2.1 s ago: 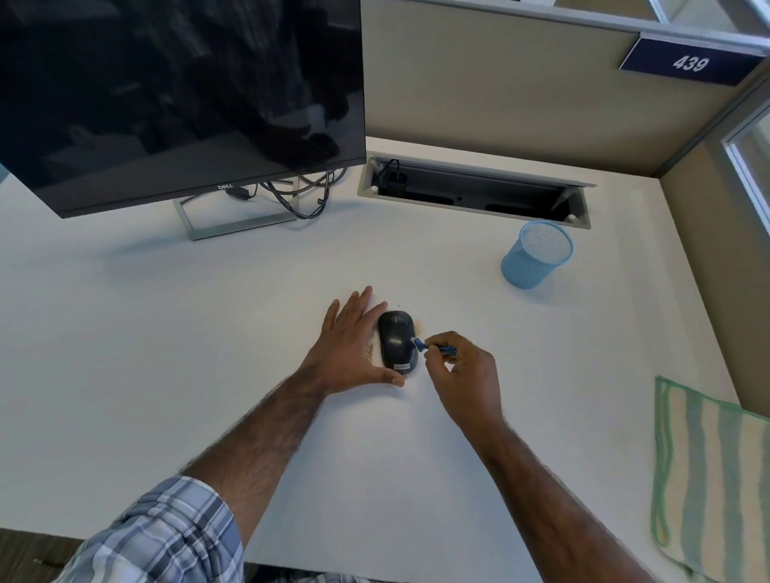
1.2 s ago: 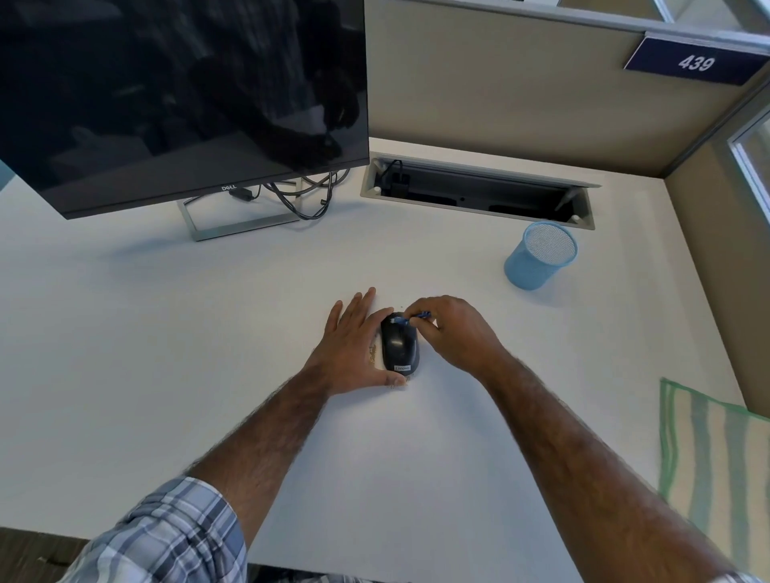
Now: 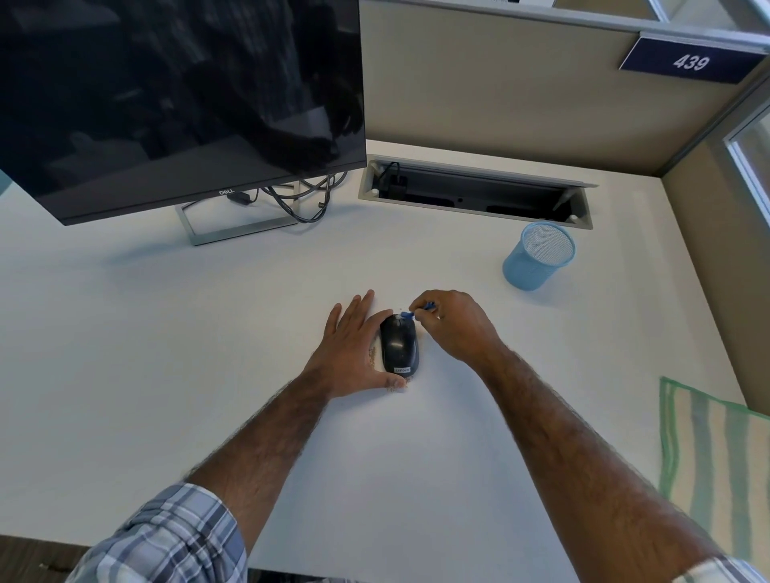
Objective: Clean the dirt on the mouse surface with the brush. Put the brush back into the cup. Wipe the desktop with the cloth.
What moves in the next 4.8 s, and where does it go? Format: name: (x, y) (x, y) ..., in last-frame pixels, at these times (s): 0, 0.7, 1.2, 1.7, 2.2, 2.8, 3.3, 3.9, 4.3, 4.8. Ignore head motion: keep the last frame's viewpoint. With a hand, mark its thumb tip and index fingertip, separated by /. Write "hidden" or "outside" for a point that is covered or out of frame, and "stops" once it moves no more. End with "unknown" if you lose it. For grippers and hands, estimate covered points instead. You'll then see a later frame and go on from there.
small blue brush: (425, 308) (457, 307) (473, 291) (577, 240) (553, 237) (539, 246) (537, 256) stops
left hand: (407, 383)/(387, 309) (399, 344)/(384, 304) (457, 271)/(460, 276) (576, 210)/(572, 208) (572, 207)/(564, 211) (552, 217)/(543, 219) (507, 223)/(509, 215) (373, 320)/(364, 288) (346, 376)/(339, 328) (414, 411)/(409, 347)
right hand: (420, 308)/(411, 309) (454, 308)/(459, 307) (487, 293)/(488, 293) (579, 213)/(581, 202) (566, 210)/(570, 214) (545, 228)/(551, 232) (568, 238)/(566, 234) (434, 322)/(456, 283) (410, 378)/(442, 335) (466, 421)/(508, 377)

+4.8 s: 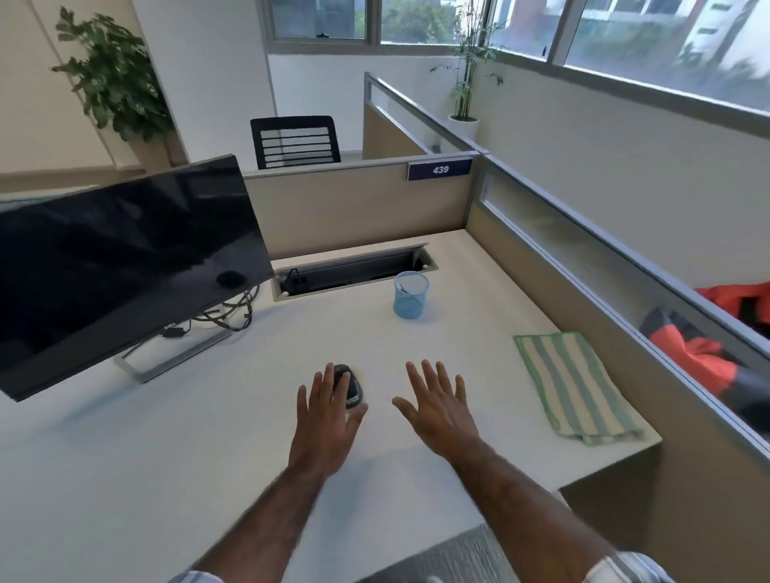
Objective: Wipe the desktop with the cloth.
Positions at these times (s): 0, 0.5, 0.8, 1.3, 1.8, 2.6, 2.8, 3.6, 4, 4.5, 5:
black computer mouse: (348, 386) (348, 386) (348, 386) (348, 386) (348, 386) (348, 386) (348, 386) (350, 382) (349, 383) (333, 381) (283, 400)
green and cream striped cloth: (575, 385) (575, 385) (575, 385) (561, 385) (558, 380) (467, 349) (431, 348) (425, 340) (422, 339) (407, 346) (397, 367)
left hand: (366, 399)/(349, 370) (518, 382)/(509, 349) (559, 381)/(556, 355) (549, 393)/(562, 374) (547, 363)/(531, 356) (479, 344)/(484, 331) (423, 358)/(403, 336) (367, 408)/(342, 348) (364, 408)/(340, 350) (346, 405)/(320, 352) (299, 424)/(268, 369)
right hand: (401, 396)/(416, 361) (546, 391)/(571, 363) (561, 416)/(586, 377) (559, 409)/(574, 381) (573, 389)/(574, 384) (478, 332)/(466, 330) (448, 331)/(437, 330) (430, 322)/(422, 324) (425, 322)/(418, 325) (406, 337)/(403, 333) (364, 365)/(377, 333)

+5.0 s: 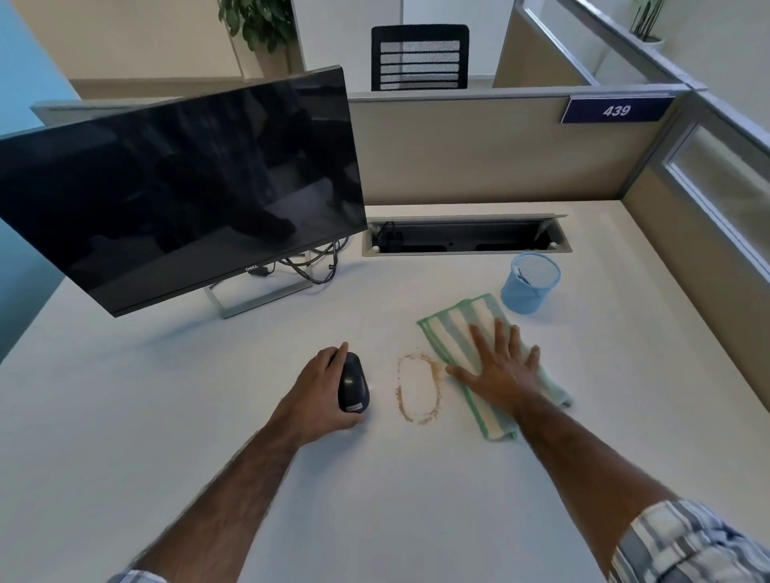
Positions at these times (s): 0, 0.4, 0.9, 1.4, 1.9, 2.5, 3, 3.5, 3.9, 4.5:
black computer mouse: (351, 382) (329, 381) (310, 369) (360, 340) (401, 364) (410, 371) stops
green and cream striped cloth: (487, 364) (457, 360) (412, 388) (419, 454) (430, 477) (428, 475) (428, 479) (432, 486) (528, 567) outside
left hand: (364, 416)/(341, 343) (344, 417)/(319, 340) (330, 406)/(295, 330) (380, 379)/(352, 303) (411, 401)/(402, 328) (420, 408)/(411, 332) (404, 411)/(399, 368) (413, 492)/(395, 435) outside/(469, 529) outside/(669, 526)
right hand: (451, 365)/(474, 326) (432, 359)/(436, 323) (397, 398)/(379, 366) (411, 472)/(384, 432) (420, 499)/(390, 454) (420, 504)/(390, 455) (415, 507)/(394, 445) (429, 519)/(412, 449) outside/(492, 532) outside

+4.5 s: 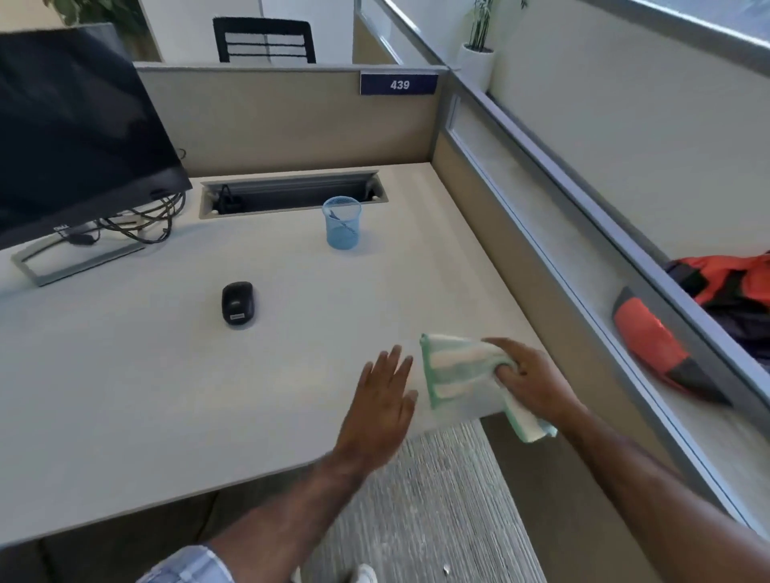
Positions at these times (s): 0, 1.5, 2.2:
green and cream striped cloth: (484, 379) (479, 441) (503, 313)
left hand: (411, 390)/(408, 354) (438, 428)/(456, 396) (454, 277)/(443, 250)
right hand: (502, 371)/(484, 344) (500, 467)/(479, 409) (508, 336)/(512, 301)

